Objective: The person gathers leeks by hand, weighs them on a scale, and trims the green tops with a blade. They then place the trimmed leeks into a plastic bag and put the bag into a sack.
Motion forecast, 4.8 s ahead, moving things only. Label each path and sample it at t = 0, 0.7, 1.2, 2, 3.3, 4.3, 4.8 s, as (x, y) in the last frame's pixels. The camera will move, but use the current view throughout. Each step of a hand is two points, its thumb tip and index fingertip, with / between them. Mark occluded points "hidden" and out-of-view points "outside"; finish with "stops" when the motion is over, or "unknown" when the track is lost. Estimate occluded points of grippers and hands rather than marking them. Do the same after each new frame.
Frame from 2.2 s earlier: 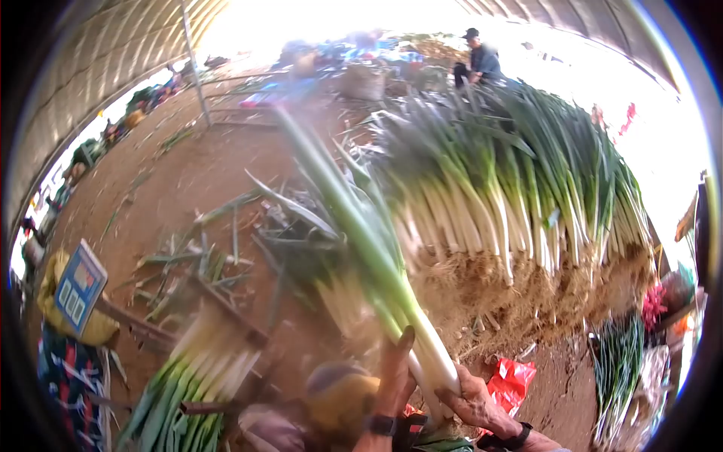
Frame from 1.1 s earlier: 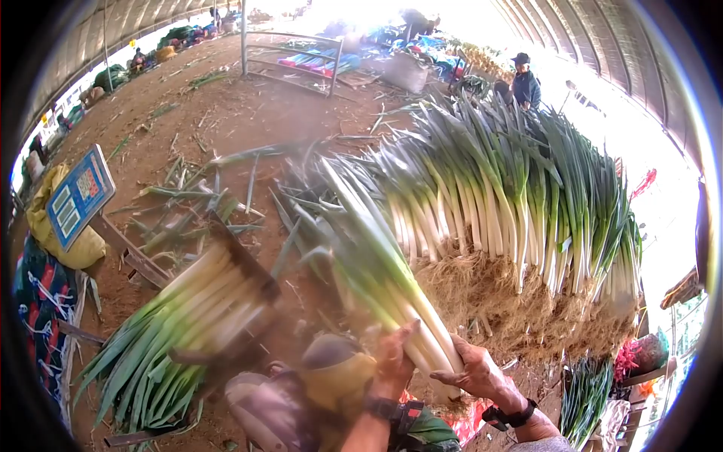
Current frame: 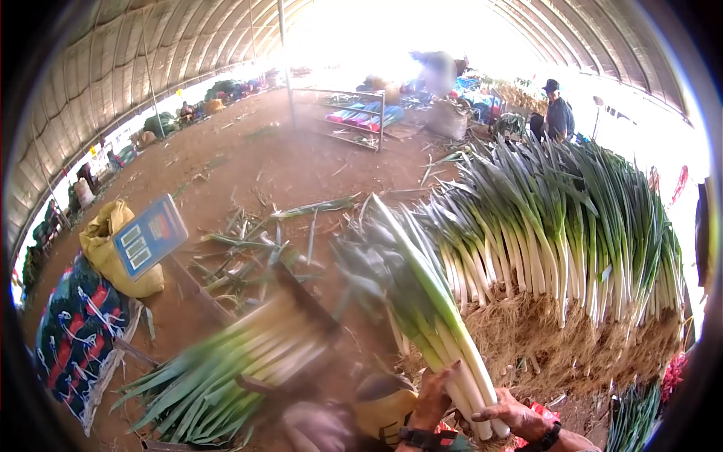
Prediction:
bunch of leeks: (432, 316) (446, 345) (446, 334) (323, 256) (237, 374) stops
left hand: (459, 382)/(462, 361) (379, 327)/(371, 322) (336, 338)/(333, 335) (343, 288)/(323, 261) (248, 392)/(238, 388) (242, 376)/(235, 368) (245, 371)/(239, 364)
right hand: (475, 420)/(469, 405) (489, 434)/(476, 420) (489, 424)/(475, 411) (407, 384)/(393, 342) (308, 327)/(299, 321) (298, 339)/(294, 337) (285, 348)/(284, 331)

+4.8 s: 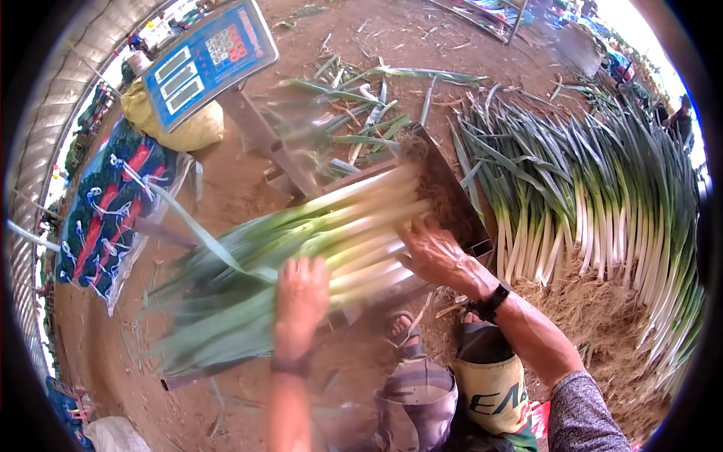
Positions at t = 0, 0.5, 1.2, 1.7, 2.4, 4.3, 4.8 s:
bunch of leeks: (311, 282) (291, 288) (296, 295) (300, 284) (305, 276) hidden hidden
left hand: (326, 275)/(319, 263) (256, 275)/(246, 276) (227, 311)/(224, 322) (280, 301)/(263, 279) (328, 299)/(298, 272) unknown
right hand: (400, 256)/(402, 229) (390, 267)/(386, 233) stops

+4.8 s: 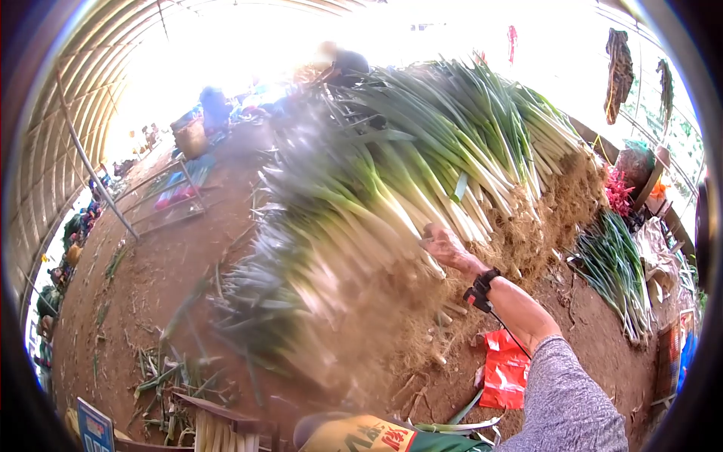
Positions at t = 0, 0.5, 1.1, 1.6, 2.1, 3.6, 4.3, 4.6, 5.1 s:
bunch of leeks: (390, 186) (390, 186) (376, 199) (375, 205) (291, 295) (273, 387) (273, 389) (270, 398) (260, 397)

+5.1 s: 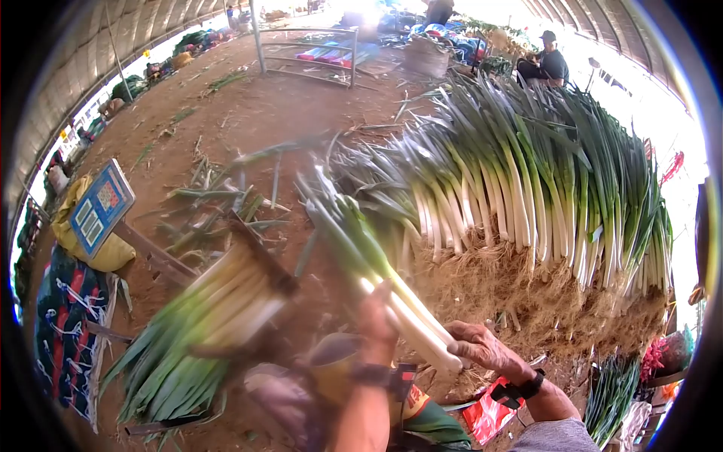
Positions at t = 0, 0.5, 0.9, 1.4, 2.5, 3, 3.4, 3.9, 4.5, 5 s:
bunch of leeks: (373, 271) (370, 273) (368, 278) (374, 284) (100, 311) (147, 316) (157, 312) (164, 312) stops
left hand: (386, 282)/(397, 276) (396, 284)/(394, 273) (400, 287)/(404, 278) (409, 292)/(415, 290) (112, 310)/(113, 299) (183, 330)/(189, 324) (186, 323)/(180, 316) (193, 324)/(189, 320) (190, 318)/(184, 313) (186, 317)/(183, 319)
right hand: (446, 351)/(437, 332) (435, 376)/(422, 357) (436, 381)/(424, 359) (440, 388)/(421, 378) (183, 275)/(174, 268) (218, 278)/(201, 275) (232, 271)/(220, 265) (235, 276)/(228, 268) (234, 278)/(227, 276) (229, 274)/(228, 275)

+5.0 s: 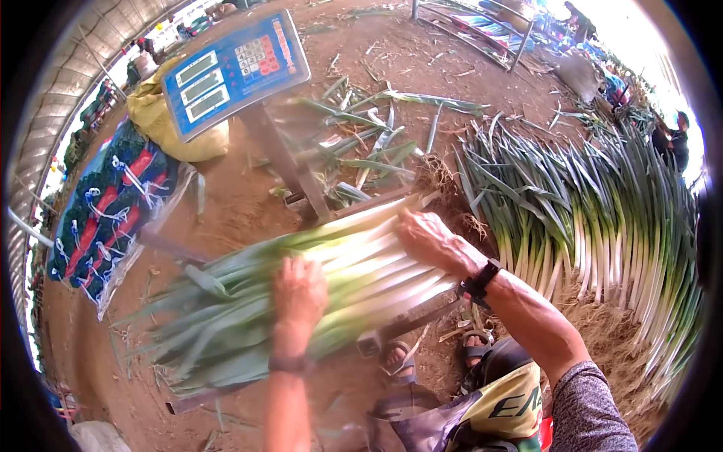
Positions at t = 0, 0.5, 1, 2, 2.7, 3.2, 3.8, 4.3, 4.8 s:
left hand: (323, 272)/(315, 271) (321, 272)/(314, 269) (319, 266)/(308, 247) (244, 290)/(227, 291) (221, 308)/(219, 317) (286, 278)/(272, 254) (322, 278)/(311, 255) (323, 275)/(310, 252) (324, 273)/(312, 247)
right hand: (407, 235)/(404, 235) (415, 218)/(413, 217) (412, 232)/(418, 231) (390, 253)/(399, 225) (391, 250)/(399, 229) (387, 252)/(394, 228) (412, 251)/(413, 238) (503, 368)/(500, 342) (500, 325)/(494, 304)

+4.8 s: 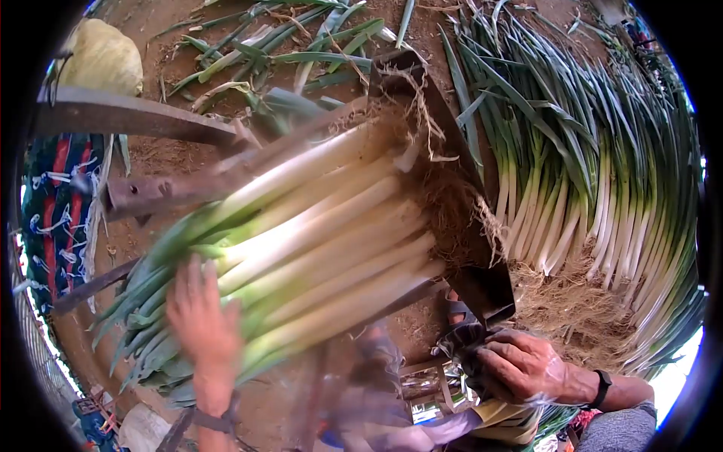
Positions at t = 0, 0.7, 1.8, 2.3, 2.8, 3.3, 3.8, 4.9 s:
bunch of leeks: hidden hidden hidden hidden (657, 247) (657, 247) (657, 247) (653, 262)
left hand: (231, 300)/(205, 262) (212, 320)/(186, 284) outside outside outside outside outside outside
right hand: (487, 376)/(486, 353) (481, 433)/(481, 419) outside (563, 422)/(557, 419) (614, 380)/(610, 375) (651, 320)/(655, 317) (657, 311)/(662, 311) (652, 311)/(651, 309)

